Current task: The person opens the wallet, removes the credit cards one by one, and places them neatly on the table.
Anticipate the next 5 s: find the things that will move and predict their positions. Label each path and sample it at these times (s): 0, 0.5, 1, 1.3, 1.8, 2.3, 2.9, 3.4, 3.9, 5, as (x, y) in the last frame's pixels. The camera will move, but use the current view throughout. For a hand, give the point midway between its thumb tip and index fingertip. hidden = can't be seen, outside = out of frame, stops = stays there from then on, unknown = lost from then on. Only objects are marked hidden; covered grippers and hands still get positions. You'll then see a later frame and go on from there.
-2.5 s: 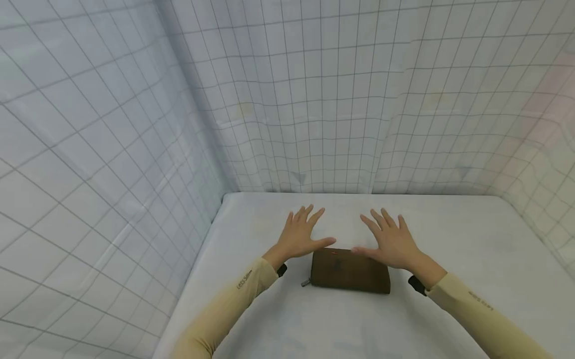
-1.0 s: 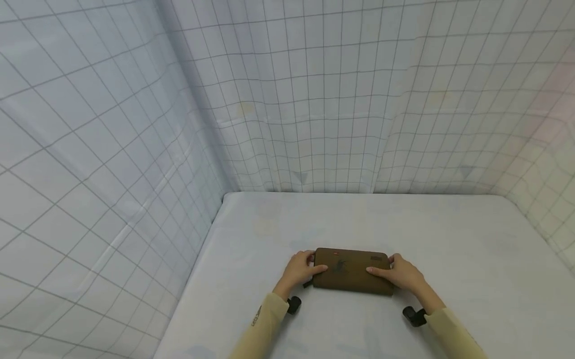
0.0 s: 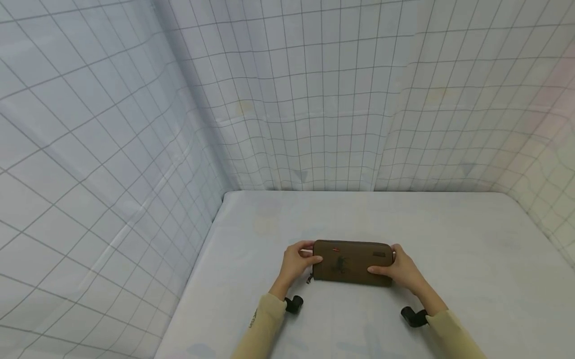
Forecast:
left hand: (311, 249) (308, 248) (303, 265) (306, 270) (304, 273) (300, 272) (300, 269) (298, 265) stops

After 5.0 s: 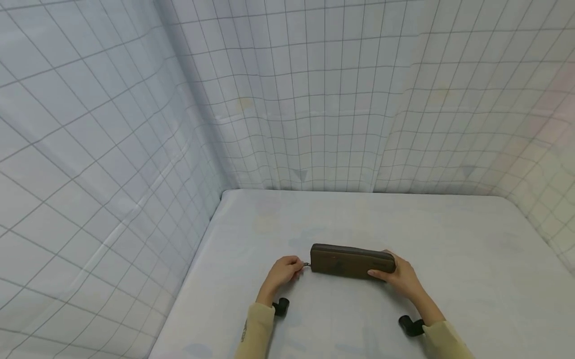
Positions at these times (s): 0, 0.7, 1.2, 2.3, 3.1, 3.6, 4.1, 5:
left hand: (293, 266) (292, 260) (292, 253) (304, 253) (311, 253) (324, 256) (346, 258) (361, 263)

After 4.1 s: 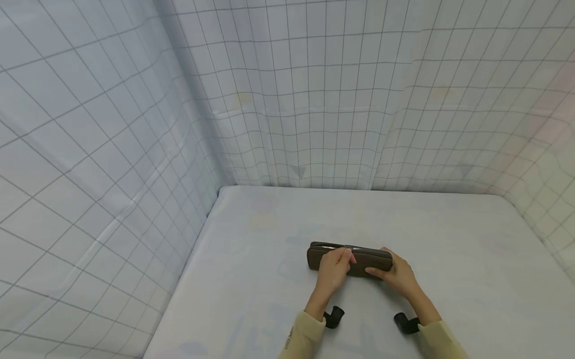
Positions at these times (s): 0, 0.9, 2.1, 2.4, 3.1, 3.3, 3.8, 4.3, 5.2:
left hand: (343, 255) (358, 260) (317, 255) (310, 244) (313, 257) stops
right hand: (361, 265) (361, 265) (360, 264) (360, 263) (360, 261) (361, 263) (356, 254) (347, 251) (363, 250)

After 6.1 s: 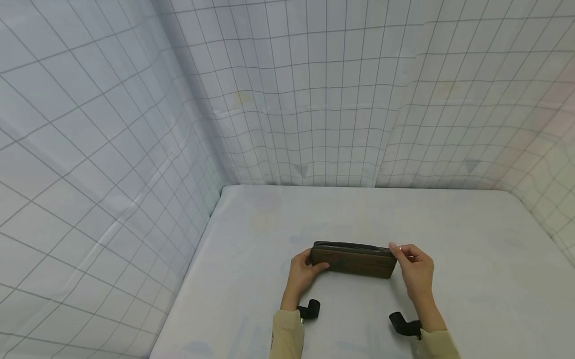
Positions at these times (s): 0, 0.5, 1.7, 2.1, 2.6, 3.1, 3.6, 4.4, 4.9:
right hand: (383, 249) (390, 251) (392, 267) (390, 277) (391, 281) (392, 282) (398, 270) (374, 249) (373, 248)

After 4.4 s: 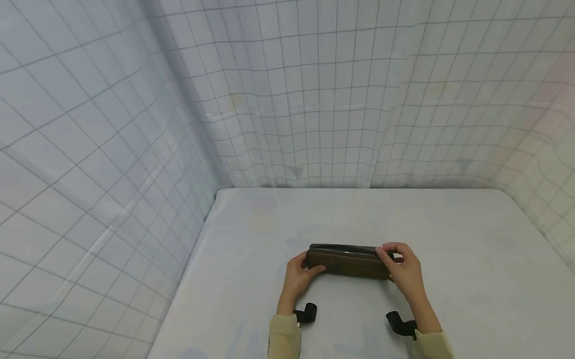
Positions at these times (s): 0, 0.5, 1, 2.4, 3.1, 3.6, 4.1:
left hand: (313, 262) (313, 260) (309, 252) (310, 248) (308, 251) stops

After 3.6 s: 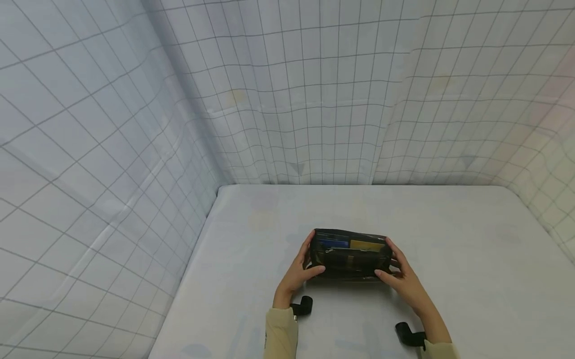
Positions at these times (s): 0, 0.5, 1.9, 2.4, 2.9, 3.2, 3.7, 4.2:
right hand: (372, 254) (373, 256) (347, 246) (337, 240) stops

